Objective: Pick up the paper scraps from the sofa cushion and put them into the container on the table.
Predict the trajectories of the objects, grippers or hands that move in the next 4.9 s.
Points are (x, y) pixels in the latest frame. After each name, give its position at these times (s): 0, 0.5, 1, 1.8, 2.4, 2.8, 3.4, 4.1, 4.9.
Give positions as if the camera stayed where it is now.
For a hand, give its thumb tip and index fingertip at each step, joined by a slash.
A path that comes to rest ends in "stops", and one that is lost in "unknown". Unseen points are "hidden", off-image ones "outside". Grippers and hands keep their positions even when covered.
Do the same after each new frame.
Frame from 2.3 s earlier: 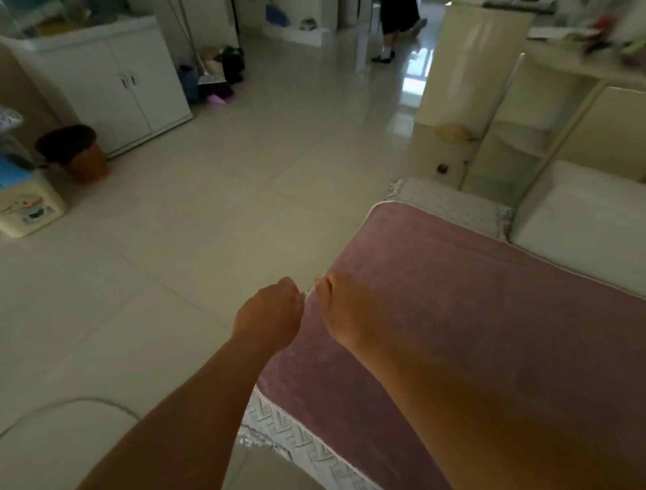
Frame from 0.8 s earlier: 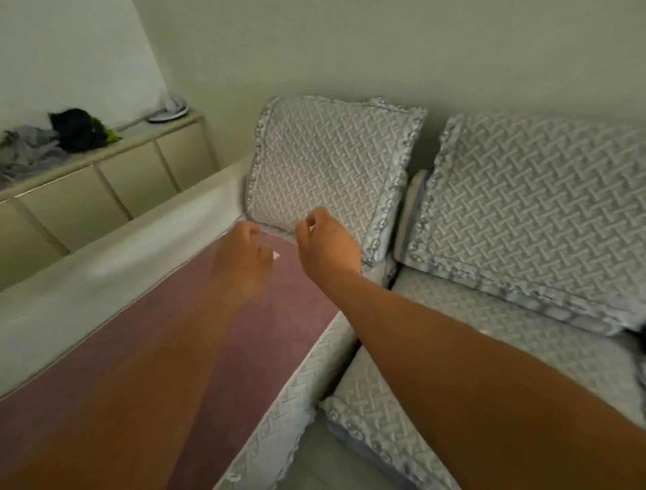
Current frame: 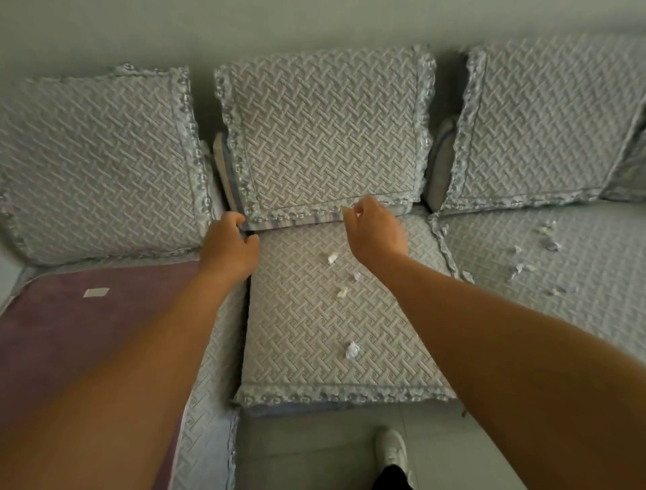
crumpled white paper scrap: hidden (426, 265) hidden hidden (407, 299) hidden hidden hidden hidden
left hand: (253, 233)/(239, 216) (335, 216)/(326, 205) (358, 251)/(337, 236) (354, 271)/(355, 266) (357, 302)/(351, 297) (355, 319)/(354, 321) (364, 367)/(369, 335) (371, 318)/(374, 318) (450, 241)/(446, 245)
right hand: (350, 206)/(357, 216) (400, 196)/(403, 208) (385, 250)/(396, 232) (376, 266)/(370, 260) (399, 292)/(403, 290) (402, 294)/(402, 296) (380, 320)/(381, 321) (408, 306)/(408, 310) (461, 262)/(460, 265)

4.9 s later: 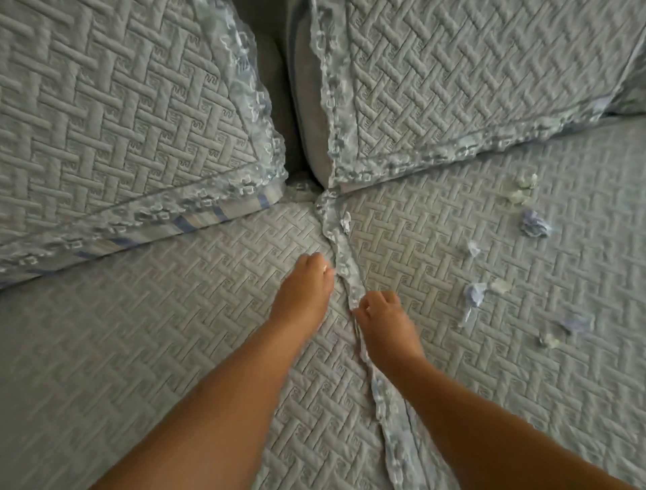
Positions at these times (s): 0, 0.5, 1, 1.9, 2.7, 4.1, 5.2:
left hand: (330, 264)/(324, 275) (354, 221)/(350, 224) (361, 220)/(362, 216) unknown
right hand: (359, 303)/(360, 307) (371, 309)/(363, 289) (382, 286)/(376, 279) unknown

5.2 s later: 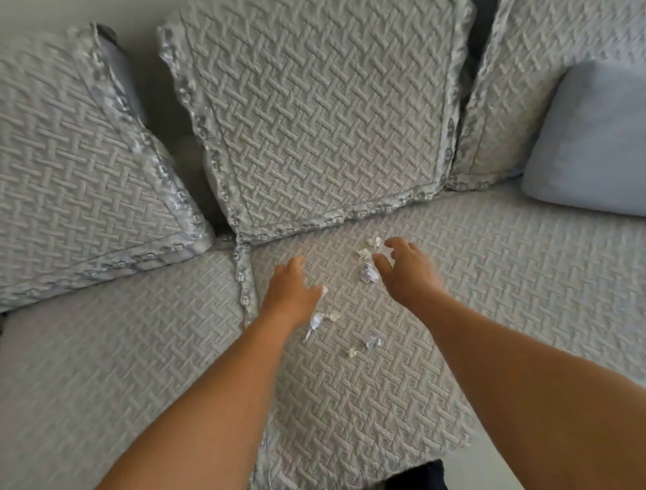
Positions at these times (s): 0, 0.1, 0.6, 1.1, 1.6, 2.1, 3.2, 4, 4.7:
bunch of white and yellow paper scraps: (318, 320) (318, 320) (318, 320) (325, 309) (322, 324) (309, 333) hidden hidden hidden
bunch of lilac and yellow paper scraps: (369, 265) (369, 265) (369, 265) (355, 286) (358, 326) (359, 334) hidden hidden hidden
left hand: (321, 283)/(300, 257) (324, 277)/(304, 256) (338, 274)/(322, 262) (352, 302)/(334, 289) (338, 328)/(328, 313) (324, 329)/(321, 330) (410, 296)/(404, 300) outside outside
right hand: (376, 250)/(388, 238) (372, 243)/(379, 232) (359, 245)/(362, 229) (343, 292)/(345, 277) (345, 338)/(346, 318) (345, 343)/(346, 336) (443, 288)/(449, 297) outside unknown

